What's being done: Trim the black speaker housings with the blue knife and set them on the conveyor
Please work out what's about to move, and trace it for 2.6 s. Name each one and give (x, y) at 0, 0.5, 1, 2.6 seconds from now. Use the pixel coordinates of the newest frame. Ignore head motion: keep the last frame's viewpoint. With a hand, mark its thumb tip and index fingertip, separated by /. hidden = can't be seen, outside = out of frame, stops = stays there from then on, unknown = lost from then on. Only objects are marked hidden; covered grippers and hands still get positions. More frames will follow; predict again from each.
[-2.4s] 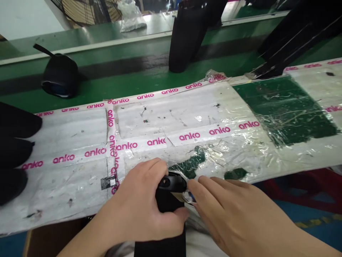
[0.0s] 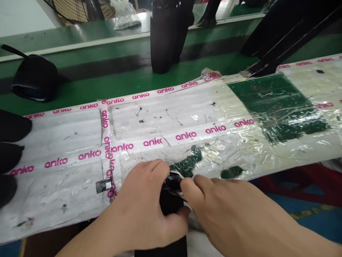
black speaker housing: (169, 204) (175, 214) (164, 234) (176, 229)
blue utility knife: (183, 196) (194, 199) (221, 201) (226, 201)
left hand: (175, 204)/(165, 195) (188, 210)/(170, 201) (170, 221)/(160, 190) (189, 209)/(173, 191)
right hand: (211, 210)/(192, 201) (226, 215)/(212, 218) (198, 214)/(201, 178) (212, 204)/(201, 189)

